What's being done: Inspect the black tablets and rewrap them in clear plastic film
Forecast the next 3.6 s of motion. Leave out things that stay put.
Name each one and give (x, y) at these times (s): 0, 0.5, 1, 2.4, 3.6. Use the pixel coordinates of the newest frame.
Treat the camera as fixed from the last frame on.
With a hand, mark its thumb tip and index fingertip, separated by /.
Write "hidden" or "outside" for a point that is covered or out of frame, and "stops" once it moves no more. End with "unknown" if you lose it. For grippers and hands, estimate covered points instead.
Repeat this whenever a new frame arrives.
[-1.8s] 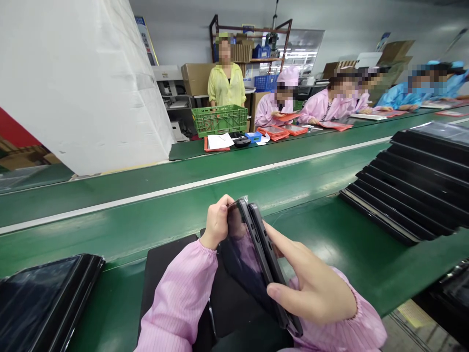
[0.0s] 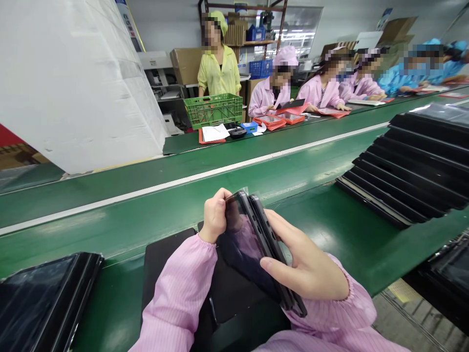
black tablet in clear plastic film: (277, 254) (284, 260) (235, 245) (234, 234) (241, 234)
black tablet in clear plastic film: (251, 249) (252, 254) (225, 253) (226, 241) (231, 243)
left hand: (222, 198)/(230, 208) (212, 211)/(216, 211) (190, 185)/(203, 191) (201, 188)/(212, 193) (207, 193)/(216, 191)
right hand: (261, 258)/(244, 207) (270, 267)/(244, 224) (257, 300)/(227, 248) (259, 283)/(231, 240) (269, 277)/(253, 254)

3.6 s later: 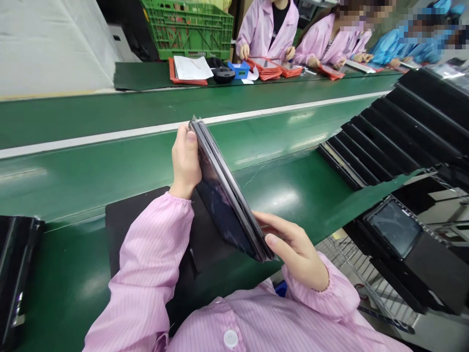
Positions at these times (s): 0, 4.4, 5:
black tablet in clear plastic film: (234, 191) (234, 205) (209, 221)
black tablet in clear plastic film: (221, 200) (222, 207) (193, 225)
left hand: (188, 133)/(201, 138) (184, 131)/(200, 137) (143, 113)/(184, 127)
right hand: (263, 233)/(248, 212) (238, 210)/(247, 208) (219, 233)/(228, 237)

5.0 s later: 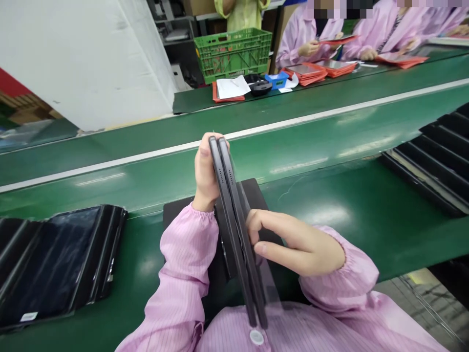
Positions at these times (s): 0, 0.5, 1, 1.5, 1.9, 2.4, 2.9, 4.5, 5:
black tablet in clear plastic film: (245, 233) (249, 221) (255, 230) (257, 231) (259, 230) (280, 232) (266, 206) (229, 249) (200, 225)
black tablet in clear plastic film: (232, 235) (234, 225) (237, 233) (239, 234) (241, 233) (254, 232) (246, 210) (194, 263) (197, 229)
left hand: (203, 146)/(227, 150) (216, 142)/(229, 149) (222, 151)/(228, 149) (226, 155)/(229, 151) (228, 151)/(230, 151) (228, 150)/(226, 135) unknown
right hand: (254, 245)/(262, 250) (251, 225)/(261, 230) (254, 246)/(267, 244) (260, 247)/(270, 248) (255, 249)/(267, 236) (261, 219)/(258, 216) (238, 243)/(237, 244) (247, 229)/(239, 228) (214, 217)/(217, 208)

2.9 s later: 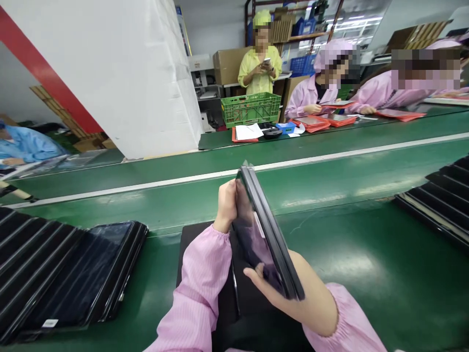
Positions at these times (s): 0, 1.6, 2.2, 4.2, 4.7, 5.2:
black tablet in clear plastic film: (276, 235) (242, 274) (214, 250) (217, 250) (202, 238) (202, 240)
black tablet in clear plastic film: (258, 237) (210, 283) (210, 254) (213, 249) hidden hidden
right hand: (251, 267)/(250, 269) (259, 256)/(250, 256) (228, 243)/(229, 236) unknown

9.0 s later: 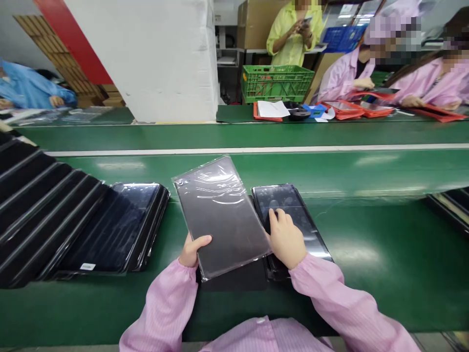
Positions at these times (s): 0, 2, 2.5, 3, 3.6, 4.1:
black tablet in clear plastic film: (221, 217) (230, 226) hidden hidden (243, 231) (246, 226)
left hand: (212, 235)/(211, 220) (215, 256)/(213, 256) unknown

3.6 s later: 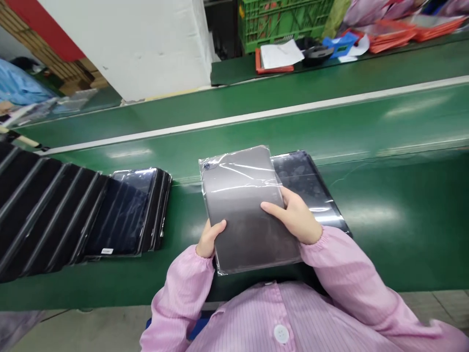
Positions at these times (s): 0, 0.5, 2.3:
black tablet in clear plastic film: (308, 194) (308, 194) (312, 203)
black tablet in clear plastic film: (249, 210) (249, 207) (236, 223)
left hand: (227, 217)/(230, 212) (194, 162)/(186, 156) (218, 221)/(215, 210)
right hand: (261, 202)/(259, 191) (266, 220)/(265, 203) (326, 184)/(323, 178)

